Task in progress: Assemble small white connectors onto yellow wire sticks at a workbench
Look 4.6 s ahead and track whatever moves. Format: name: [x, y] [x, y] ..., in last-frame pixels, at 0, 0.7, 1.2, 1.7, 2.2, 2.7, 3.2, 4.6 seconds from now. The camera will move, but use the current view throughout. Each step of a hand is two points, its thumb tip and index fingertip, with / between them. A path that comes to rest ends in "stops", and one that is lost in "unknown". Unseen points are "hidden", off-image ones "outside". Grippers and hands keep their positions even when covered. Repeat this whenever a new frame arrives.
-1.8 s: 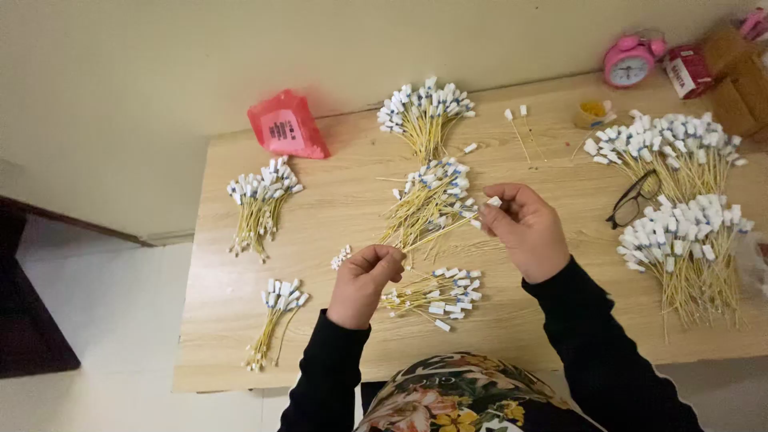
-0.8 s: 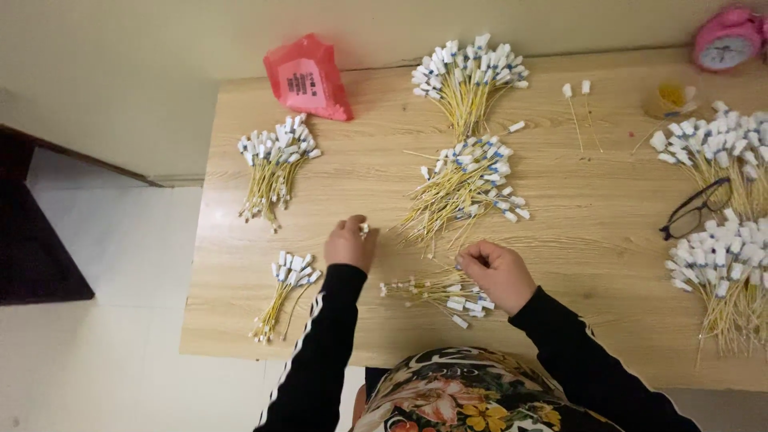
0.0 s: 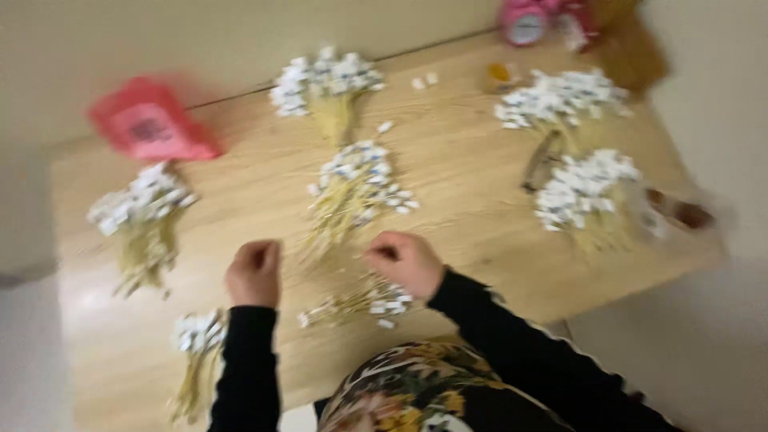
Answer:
yellow wire with white plug: [361, 268] [347, 265] [354, 267] [358, 269] [362, 268] [344, 270] [350, 268] [368, 275]
left hand: [274, 246]/[269, 243] [316, 265]/[323, 253] [323, 271]/[330, 258] [324, 271]/[334, 260] [326, 271]/[334, 261] [321, 271]/[327, 260] [323, 273]/[329, 264] [335, 302]/[334, 295]
right hand: [368, 259]/[369, 252] [337, 272]/[340, 276] [339, 269]/[341, 278] [336, 272]/[342, 281] [339, 271]/[343, 282] [327, 287]/[323, 289] [338, 274]/[344, 279] [356, 174]/[356, 171]

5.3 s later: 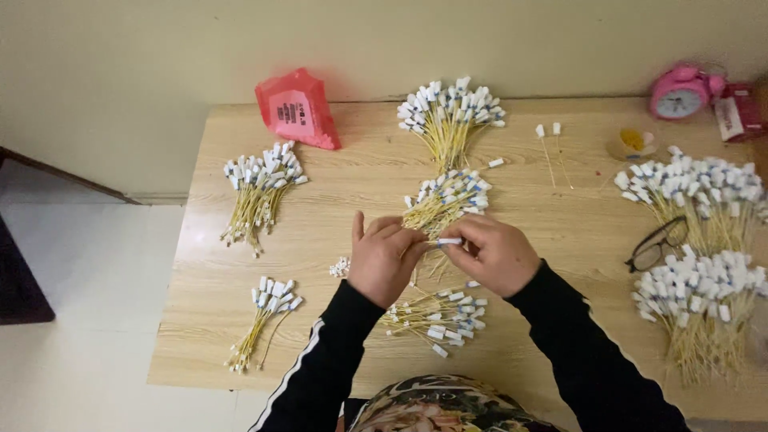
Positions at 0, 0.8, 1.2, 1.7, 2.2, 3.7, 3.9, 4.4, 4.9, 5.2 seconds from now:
yellow wire with white plug: [432, 244] [426, 299] [439, 279] [443, 276] [442, 280] [434, 286] [435, 286] stops
left hand: [428, 247]/[424, 239] [417, 312]/[417, 311] [391, 294]/[374, 276] [351, 272]/[347, 263] [354, 271]/[348, 265] [415, 292]/[409, 276] stops
right hand: [446, 246]/[444, 238] [424, 308]/[426, 307] [443, 282]/[441, 282] [448, 281]/[447, 282] [446, 284]/[445, 284] [429, 292]/[433, 300] [432, 292]/[436, 301] [435, 294]/[439, 302] [429, 292]/[431, 304] [428, 289]/[432, 299]

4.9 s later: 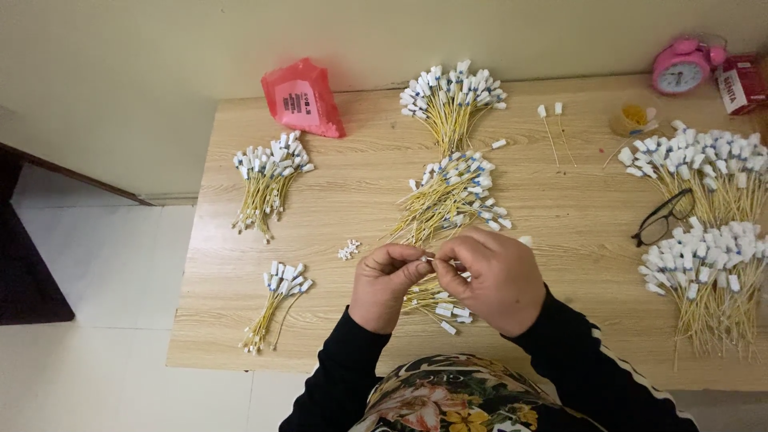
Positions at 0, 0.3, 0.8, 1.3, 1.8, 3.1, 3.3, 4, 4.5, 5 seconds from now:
yellow wire with white plug: [488, 148] [488, 148] [488, 148] [488, 148] [488, 148] [488, 148] [486, 144] [497, 152] [469, 238] [435, 263]
left hand: [427, 266]/[421, 255] [425, 266]/[421, 252] [419, 262]/[418, 250] [420, 260]/[420, 249] [421, 263]/[419, 253] [421, 293]/[418, 289] [413, 310]/[410, 307] [409, 249]/[410, 242] [462, 242]/[470, 240] [392, 275]/[394, 278]
right hand: [436, 254]/[438, 264] [435, 252]/[439, 261] [439, 259]/[439, 261] [443, 254]/[446, 264] [447, 249]/[453, 264] [470, 200]/[469, 198] [507, 150]/[498, 145] [515, 156]/[514, 145] [485, 239]/[488, 243] [486, 248]/[489, 249]

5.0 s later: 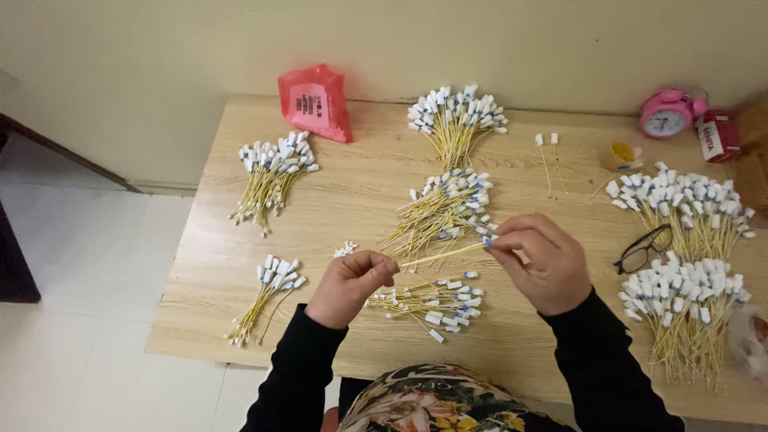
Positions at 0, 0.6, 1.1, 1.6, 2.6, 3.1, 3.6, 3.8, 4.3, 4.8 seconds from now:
yellow wire with white plug: [442, 254] [416, 278] [442, 259] [450, 261] [440, 246] [439, 250] [441, 252] [442, 256] [434, 250] [437, 251]
left hand: [396, 266]/[396, 270] [417, 282]/[415, 288] [386, 257]/[384, 249] [353, 245]/[351, 245] [412, 245]/[420, 236] [415, 248]/[423, 240] [417, 253]/[422, 245] [420, 254]/[423, 247] [411, 250]/[419, 244] [413, 250]/[420, 243]
right hand: [491, 244]/[494, 245] [423, 287]/[420, 283] [445, 263]/[445, 265] [449, 261]/[449, 266] [439, 241]/[441, 246] [439, 241]/[439, 250] [442, 241]/[439, 253] [437, 248]/[434, 256] [435, 249]/[429, 250] [443, 242]/[443, 250]

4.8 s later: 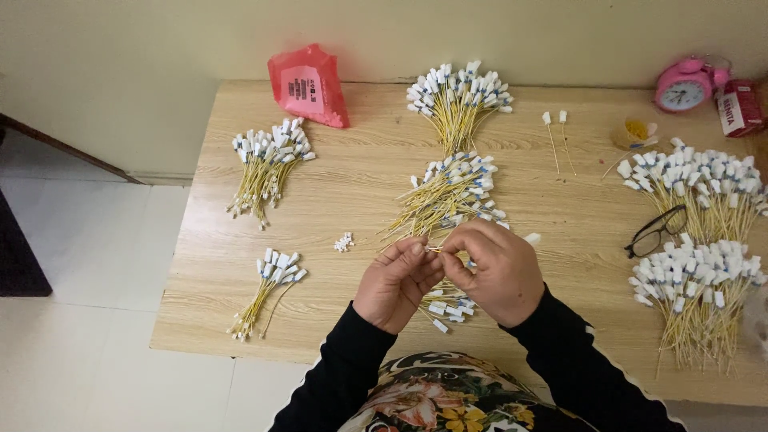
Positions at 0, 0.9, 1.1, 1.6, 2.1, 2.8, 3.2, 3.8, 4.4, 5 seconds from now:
yellow wire with white plug: [442, 252] [445, 253] [445, 254] [434, 277] [444, 271] [444, 271] [444, 271] hidden hidden hidden
yellow wire with white plug: hidden hidden hidden hidden hidden [477, 216] [477, 215] [468, 194] [469, 201] [447, 243]
left hand: [417, 248]/[424, 241] [419, 252]/[426, 244] [421, 253]/[426, 248] [419, 280]/[418, 278] [404, 293]/[403, 286] [408, 280]/[409, 270] [415, 279]/[416, 268] [411, 235]/[408, 215] [418, 240]/[415, 219] [434, 246]/[445, 249]
right hand: [448, 243]/[448, 253] [449, 248]/[450, 258] [447, 249]/[449, 258] [430, 285]/[434, 281] [484, 222]/[487, 212] [493, 218]/[495, 210] [486, 224]/[489, 213] [502, 190]/[503, 183] [502, 195]/[502, 183] [461, 247]/[453, 218]

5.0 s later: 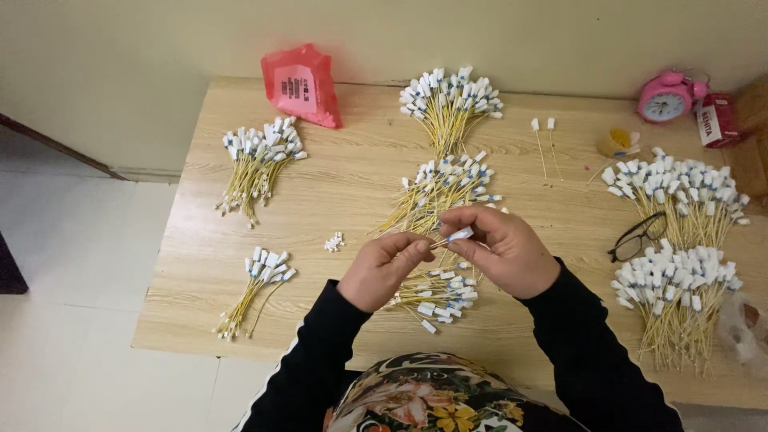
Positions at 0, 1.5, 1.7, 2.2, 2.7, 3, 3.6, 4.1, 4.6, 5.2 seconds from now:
yellow wire with white plug: [437, 244] [424, 259] [428, 258] [430, 253] [425, 248] [425, 253] [424, 257] [422, 263] [418, 255] [422, 254]
small white connector: hidden hidden hidden hidden [404, 240] [405, 248] stops
left hand: [424, 246]/[434, 250] [397, 273]/[396, 269] [345, 248]/[344, 239] [349, 240]/[349, 236] [398, 241]/[402, 228] [398, 249]/[406, 239] [400, 251]/[408, 248] [403, 255]/[409, 255] [397, 251]/[404, 248] [399, 250]/[407, 247]
right hand: [450, 247]/[443, 219] [425, 254]/[426, 260] [430, 257]/[431, 258] [431, 253]/[431, 253] [422, 250]/[426, 250] [423, 250]/[425, 254] [425, 249]/[424, 259] [413, 253]/[416, 258] [417, 255]/[417, 255] [426, 250]/[427, 257]

